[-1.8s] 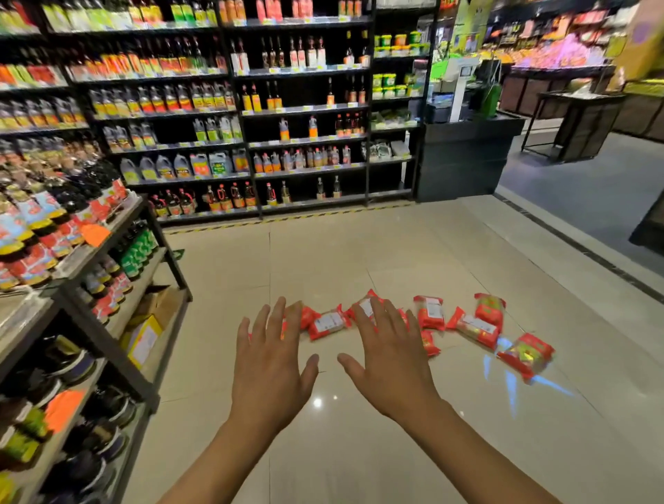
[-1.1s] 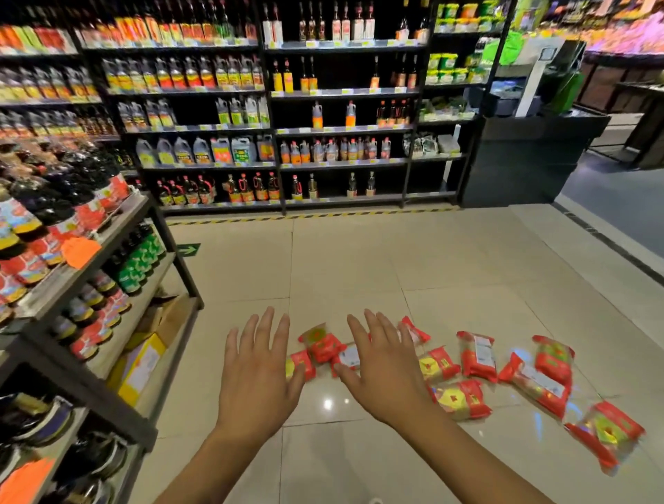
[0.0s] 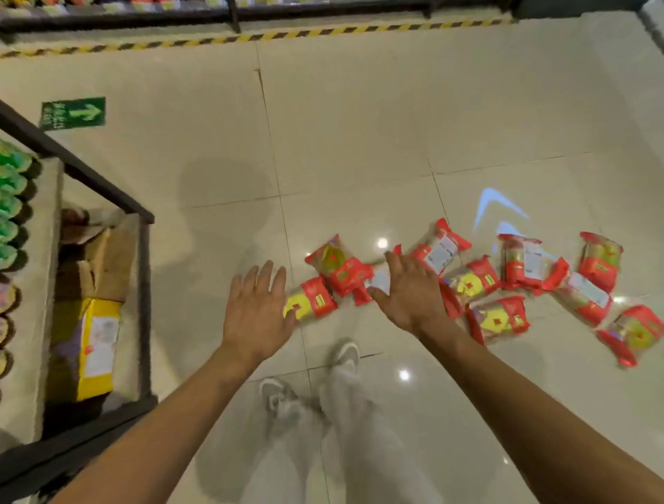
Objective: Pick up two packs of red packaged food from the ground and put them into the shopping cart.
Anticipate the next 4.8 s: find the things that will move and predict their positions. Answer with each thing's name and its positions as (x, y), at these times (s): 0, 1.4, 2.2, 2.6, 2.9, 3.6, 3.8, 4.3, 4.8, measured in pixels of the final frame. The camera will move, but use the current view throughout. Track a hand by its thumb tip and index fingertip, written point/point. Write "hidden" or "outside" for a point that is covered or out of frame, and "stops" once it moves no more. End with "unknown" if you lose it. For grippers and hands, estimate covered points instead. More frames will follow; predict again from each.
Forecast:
red noodle pack: (308, 301) (285, 276) hidden hidden hidden hidden hidden hidden outside
red noodle pack: (337, 265) (337, 244) (56, 117) hidden hidden hidden hidden outside outside
left hand: (293, 311)/(277, 271) (287, 273)/(274, 274) unknown
right hand: (368, 284)/(390, 253) (335, 243)/(351, 231) (23, 148)/outside unknown

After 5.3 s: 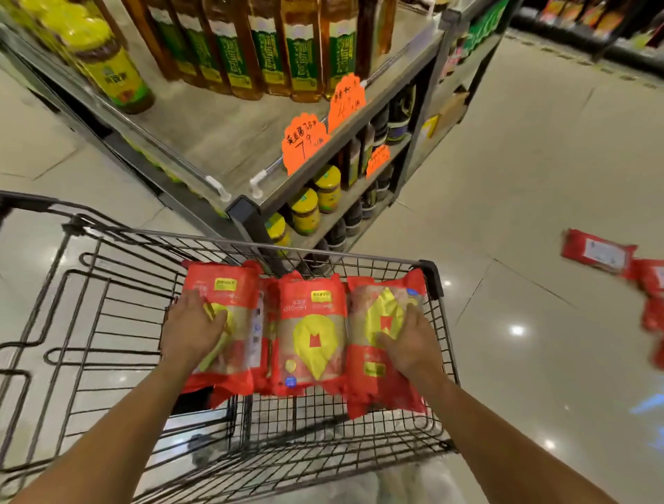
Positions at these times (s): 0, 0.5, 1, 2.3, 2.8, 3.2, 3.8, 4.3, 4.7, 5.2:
red noodle pack: (382, 341) (397, 326) stops
red noodle pack: (599, 253) (599, 253) (599, 253) (599, 253) (599, 253) (603, 256) (570, 266) (612, 222) outside outside
red noodle pack: (652, 277) (652, 277) (652, 277) (652, 277) (652, 277) (652, 277) outside outside outside outside
left hand: (226, 313)/(202, 306) (425, 335)/(382, 263) unknown
right hand: (375, 333)/(412, 303) (480, 355)/(510, 276) unknown

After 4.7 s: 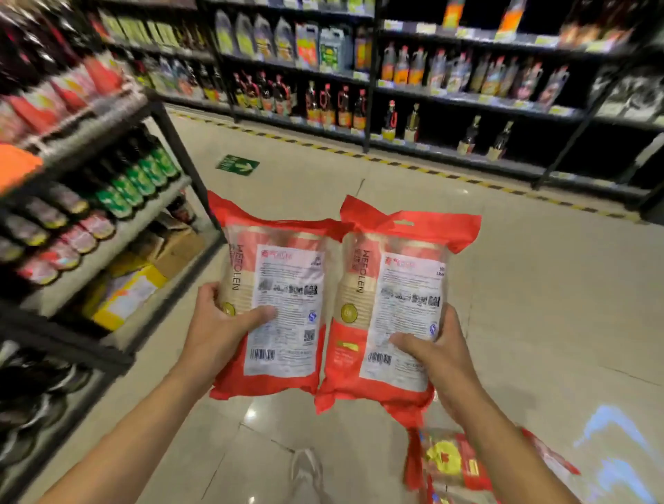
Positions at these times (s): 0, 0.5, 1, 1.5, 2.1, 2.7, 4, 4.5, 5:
red noodle pack: (275, 303) hidden hidden hidden hidden outside hidden hidden hidden
red noodle pack: (394, 310) outside hidden hidden hidden outside hidden hidden hidden

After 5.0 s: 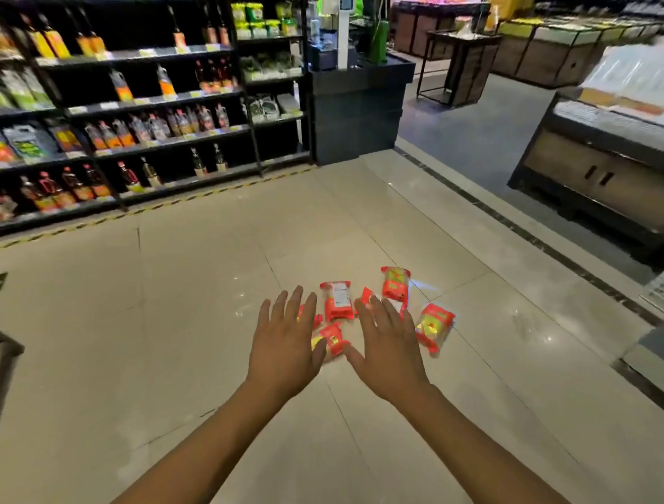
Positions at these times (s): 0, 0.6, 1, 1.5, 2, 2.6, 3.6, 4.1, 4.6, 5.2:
red noodle pack: (311, 317) (311, 317) (311, 317) (298, 324) (295, 327) (217, 242) outside hidden hidden hidden
red noodle pack: (329, 342) (329, 342) (329, 342) (329, 342) (325, 344) (263, 218) outside hidden hidden hidden
left hand: (327, 340)/(308, 304) (286, 248)/(274, 231) (294, 280)/(285, 271) (297, 316)/(289, 305) (296, 320)/(287, 316) (223, 240)/(202, 243) unknown
right hand: (342, 343)/(359, 302) (317, 270)/(319, 251) (320, 301)/(320, 291) (314, 327)/(309, 321) (315, 336)/(313, 333) (262, 220)/(269, 211) outside unknown

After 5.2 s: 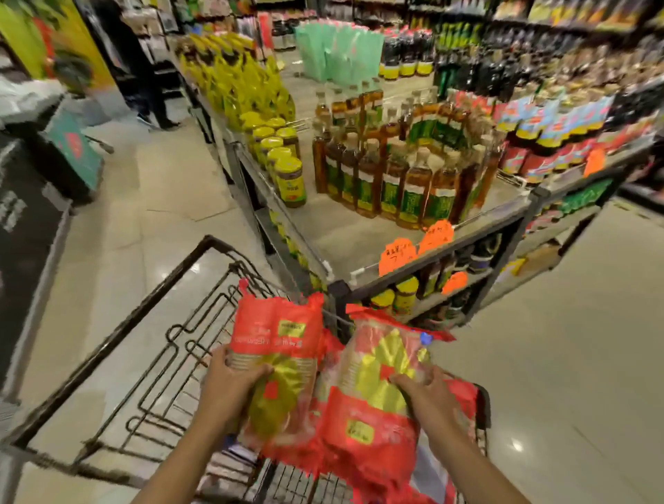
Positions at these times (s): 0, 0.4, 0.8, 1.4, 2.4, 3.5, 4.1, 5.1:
red noodle pack: (274, 369) (281, 354) (276, 358) (276, 326) stops
red noodle pack: (381, 390) (342, 383) (335, 383) (340, 380) stops
left hand: (275, 373)/(249, 352) (279, 334)/(263, 326) (268, 346)/(258, 335) outside unknown
right hand: (388, 377)/(409, 367) (348, 359)/(370, 367) (345, 373)/(371, 361) outside unknown

